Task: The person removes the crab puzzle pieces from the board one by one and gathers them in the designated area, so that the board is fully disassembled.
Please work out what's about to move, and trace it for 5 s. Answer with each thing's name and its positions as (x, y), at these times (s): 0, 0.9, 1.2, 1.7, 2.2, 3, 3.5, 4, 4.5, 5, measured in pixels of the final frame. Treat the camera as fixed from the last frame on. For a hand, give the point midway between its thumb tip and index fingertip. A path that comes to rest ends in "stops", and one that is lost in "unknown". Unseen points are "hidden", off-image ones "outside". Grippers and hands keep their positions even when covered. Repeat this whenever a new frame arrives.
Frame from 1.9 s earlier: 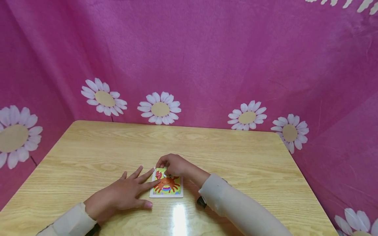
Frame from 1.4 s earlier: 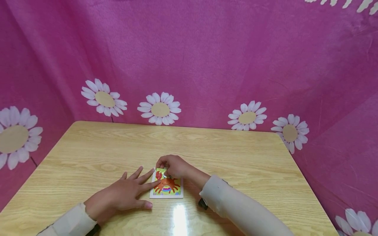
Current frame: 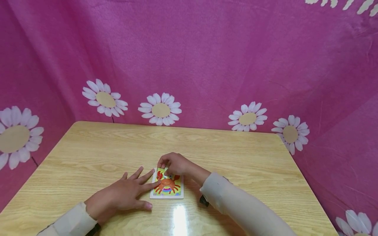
yellow puzzle piece with red crab claw: (160, 174) (160, 174) (161, 174) (159, 174) (159, 172) (176, 168) (189, 167) (199, 166) stops
right hand: (166, 170) (165, 169) (165, 168) (165, 168) (164, 166) (179, 161) (192, 161) (200, 160) stops

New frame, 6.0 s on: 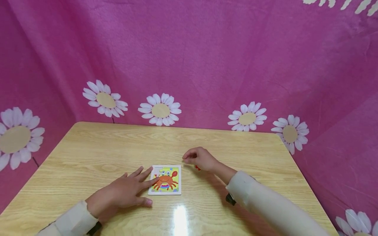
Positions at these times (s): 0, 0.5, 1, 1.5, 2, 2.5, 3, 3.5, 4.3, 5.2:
right hand: (186, 158) (176, 163) (170, 166) (168, 170) (168, 170) (172, 168) stops

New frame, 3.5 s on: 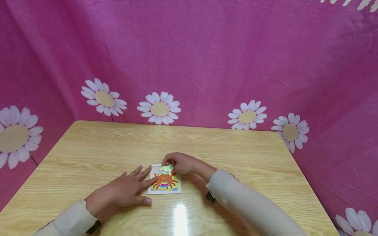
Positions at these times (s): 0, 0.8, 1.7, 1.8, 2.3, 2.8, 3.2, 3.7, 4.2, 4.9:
yellow puzzle piece with crab eyes: (166, 169) (166, 169) (168, 170) (169, 172) (166, 171) (165, 169) (171, 166) (185, 162) (199, 161) (210, 163)
right hand: (172, 168) (172, 168) (173, 168) (174, 168) (171, 169) (172, 166) (179, 163) (191, 159) (204, 158) (215, 159)

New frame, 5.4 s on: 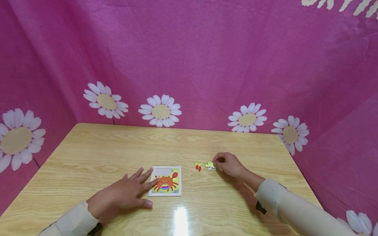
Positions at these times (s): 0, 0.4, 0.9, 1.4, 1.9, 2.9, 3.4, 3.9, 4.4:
right hand: (215, 162) (215, 162) (214, 162) (210, 159) (197, 160) (176, 172) stops

